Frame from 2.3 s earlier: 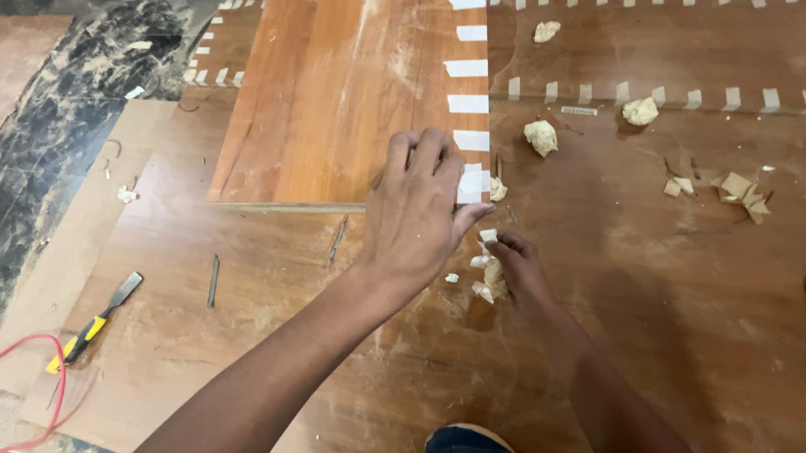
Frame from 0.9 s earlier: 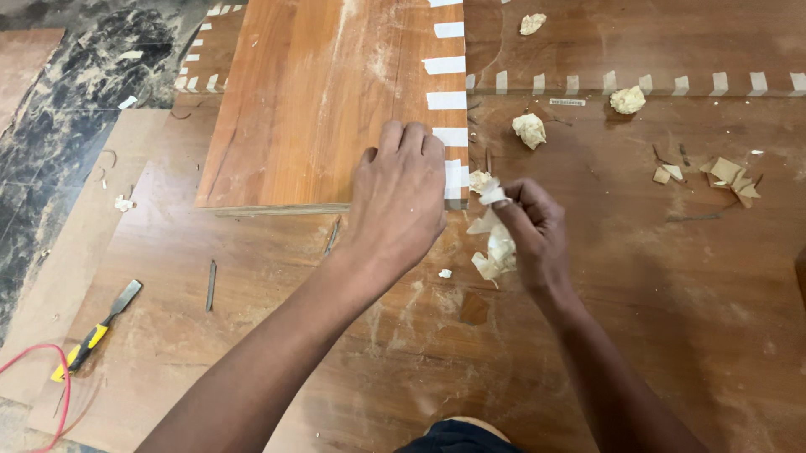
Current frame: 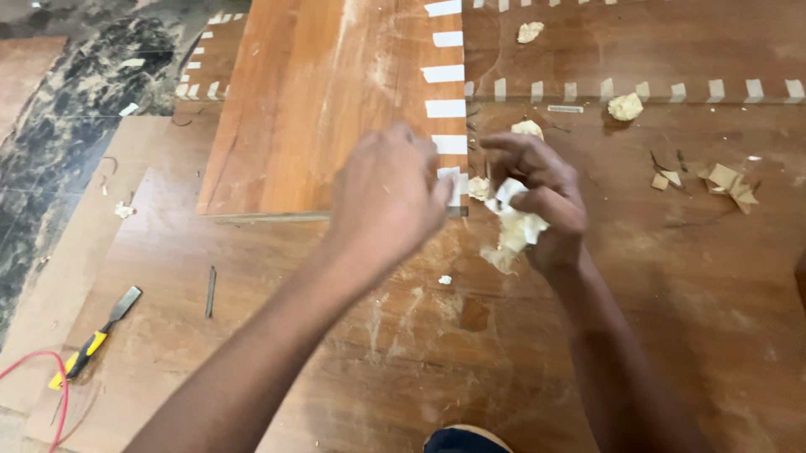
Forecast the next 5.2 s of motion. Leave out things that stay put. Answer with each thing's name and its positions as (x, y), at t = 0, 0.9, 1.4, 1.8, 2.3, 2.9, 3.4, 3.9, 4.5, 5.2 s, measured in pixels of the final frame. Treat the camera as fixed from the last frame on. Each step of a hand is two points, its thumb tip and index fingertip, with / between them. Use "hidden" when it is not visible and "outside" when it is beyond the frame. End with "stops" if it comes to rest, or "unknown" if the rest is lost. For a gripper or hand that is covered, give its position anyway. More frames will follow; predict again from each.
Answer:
long wooden board with taped edges: (343, 94) (343, 94) (343, 94) (343, 94) (347, 96) (352, 99) (353, 102) (341, 80) (334, 78) (328, 81)
crumpled wad of masking tape: (515, 229) (486, 254) (466, 238) (493, 220) (509, 239) (469, 238) (490, 224) (499, 225) (547, 237) (505, 259)
left hand: (445, 180)/(420, 186) (478, 271)/(477, 254) (441, 291)/(442, 266) (404, 213)/(400, 179) (459, 217)/(451, 149) (450, 199)/(445, 159) (448, 215)/(449, 156) (453, 218)/(455, 152) (447, 200)/(431, 182) (448, 147)/(436, 162)
right hand: (522, 206)/(484, 144) (478, 218)/(459, 230) (467, 222)/(466, 212) (491, 215)/(499, 215) (519, 199)/(496, 200) (458, 200)/(448, 197) (495, 177)/(476, 179) (492, 168)/(500, 196) (546, 177)/(543, 191) (504, 228)/(510, 165)

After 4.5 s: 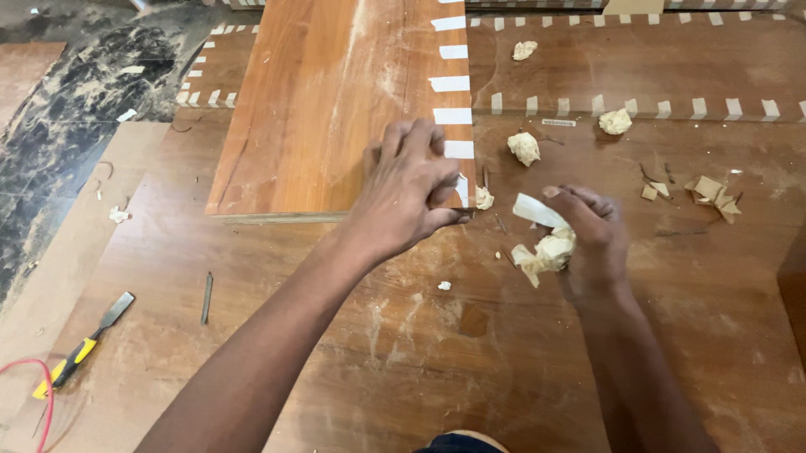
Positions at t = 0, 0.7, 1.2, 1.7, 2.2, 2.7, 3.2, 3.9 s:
long wooden board with taped edges: (353, 94) (348, 97) (355, 101) (353, 82) (336, 16) (326, 11) (301, 9) (290, 8)
crumpled wad of masking tape: (550, 250) (509, 272) (494, 277) (483, 302) (509, 252) (522, 192) (419, 73) (413, 51)
left hand: (454, 214)/(438, 197) (458, 163)/(445, 177) (440, 199)/(440, 203) (470, 279)/(473, 247) (457, 208)/(433, 143) (273, 258)/(267, 197) (238, 140)/(232, 74) (238, 105)/(239, 43)
right hand: (550, 194)/(546, 207) (509, 241)/(514, 182) (488, 224)/(470, 231) (483, 246)/(463, 256) (512, 207)/(509, 213) (511, 147)/(506, 145) (403, 20)/(397, 40) (392, 16)/(394, 30)

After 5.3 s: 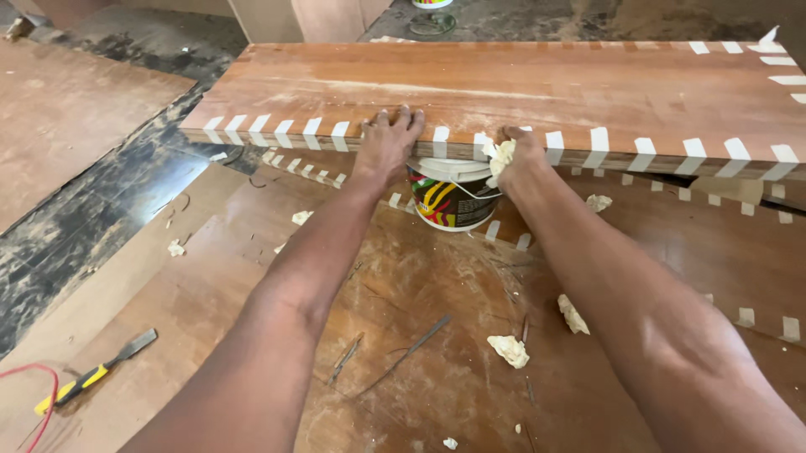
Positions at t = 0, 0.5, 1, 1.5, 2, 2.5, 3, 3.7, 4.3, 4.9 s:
long wooden board with taped edges: (485, 101) (495, 96) (478, 103) (470, 104) (461, 104) (470, 106) (468, 111) (460, 100) stops
crumpled wad of masking tape: (500, 159) (493, 167) (453, 247) (495, 242) (464, 227) (440, 192) (439, 211) (420, 235) (370, 256) (403, 190)
left hand: (396, 150)/(418, 106) (406, 158)/(424, 112) (434, 153)/(430, 131) (440, 139)/(437, 128) (443, 120)/(446, 124) (439, 147)/(437, 146) (417, 153)/(422, 150) (399, 154)/(418, 126) (407, 156)/(414, 131) (403, 119)/(410, 116)
right hand: (508, 124)/(503, 126) (504, 137)/(497, 143) (419, 239)/(424, 239) (463, 235)/(472, 235) (436, 198)/(442, 205) (456, 143)/(425, 160) (433, 175)/(433, 178) (423, 200)/(418, 211) (374, 228)/(365, 237) (435, 147)/(417, 154)

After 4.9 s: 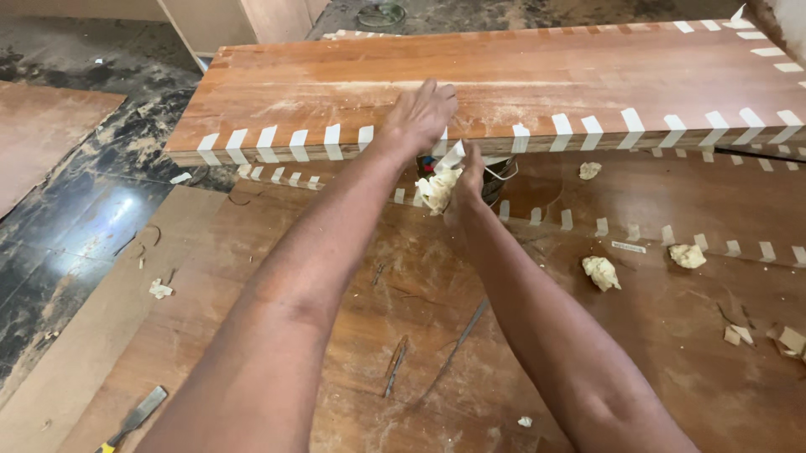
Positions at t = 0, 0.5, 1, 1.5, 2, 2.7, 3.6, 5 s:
long wooden board with taped edges: (485, 91) (500, 94) (495, 95) (493, 91) (489, 94) (466, 93) (467, 97) (451, 101)
crumpled wad of masking tape: (437, 190) (436, 201) (432, 191) (432, 187) (442, 194) (418, 233) (408, 245) (401, 189)
left hand: (427, 115)/(432, 110) (439, 122)/(446, 120) (441, 118)/(437, 114) (430, 125)/(431, 127) (430, 163)/(432, 166) (401, 156)/(408, 124) (389, 130)/(402, 129) (364, 144)/(370, 125)
right hand: (470, 141)/(445, 150) (467, 165)/(450, 165) (465, 145)/(453, 153) (463, 141)/(450, 141) (441, 148)/(427, 153) (418, 207)/(407, 210) (434, 204)/(410, 226) (404, 142)/(412, 154)

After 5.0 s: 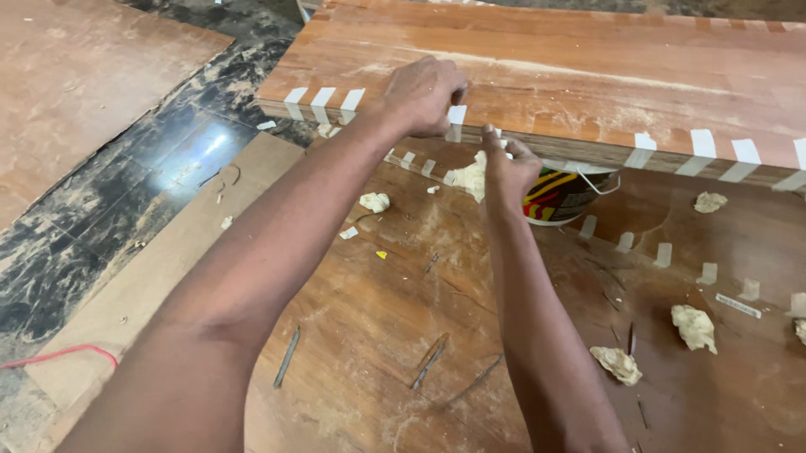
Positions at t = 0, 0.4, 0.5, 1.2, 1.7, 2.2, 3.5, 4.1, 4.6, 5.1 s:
long wooden board with taped edges: (554, 86) (547, 78) (545, 80) (543, 75) (553, 80) (545, 72) (554, 82) (540, 71) (528, 69) (530, 75)
crumpled wad of masking tape: (471, 177) (475, 203) (482, 182) (424, 233) (454, 169) (466, 167) (459, 177) (451, 183) (424, 228) (430, 205)
left hand: (442, 121)/(453, 100) (444, 124)/(464, 96) (447, 109)/(464, 97) (450, 115)/(464, 97) (447, 112)/(466, 87) (450, 80)/(446, 86) (451, 144)/(440, 151) (414, 131)/(436, 86) (414, 127)/(427, 96) (423, 96)/(430, 94)
right hand: (487, 125)/(493, 140) (492, 160)/(491, 171) (495, 142)/(492, 151) (444, 206)/(429, 205) (493, 118)/(470, 122) (497, 128)/(474, 134) (462, 133)/(457, 141) (458, 151)/(447, 160) (431, 200)/(425, 196) (449, 175)/(437, 176)

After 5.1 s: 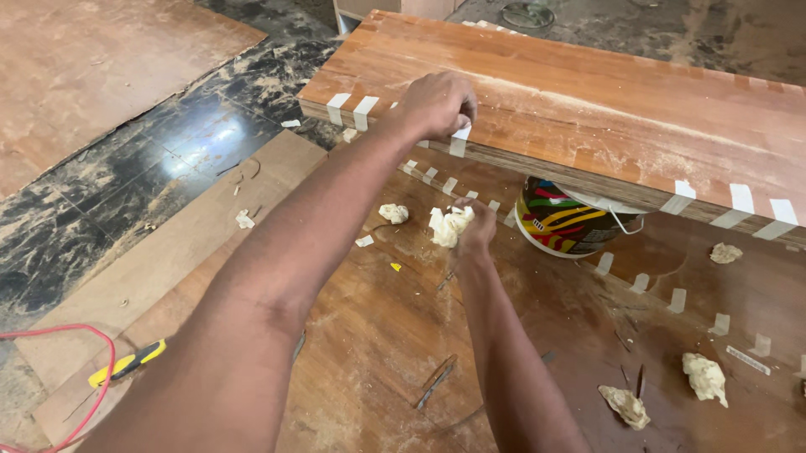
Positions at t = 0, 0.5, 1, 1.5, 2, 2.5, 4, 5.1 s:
crumpled wad of masking tape: (450, 225) (450, 196) (447, 201) (446, 190) (453, 203) (431, 253) (429, 175) (430, 182)
left hand: (459, 119)/(466, 118) (454, 121)/(452, 123) (440, 149)/(441, 143) (425, 138)/(446, 104) (430, 132)/(448, 108) (424, 123)/(435, 117) (446, 111)/(434, 109) (381, 123)/(390, 96)
right hand: (473, 199)/(460, 198) (490, 149)/(465, 153) (461, 170)/(448, 169) (462, 149)/(455, 160) (470, 162)/(469, 169) (448, 222)/(438, 222) (450, 134)/(429, 140) (438, 146)/(434, 149)

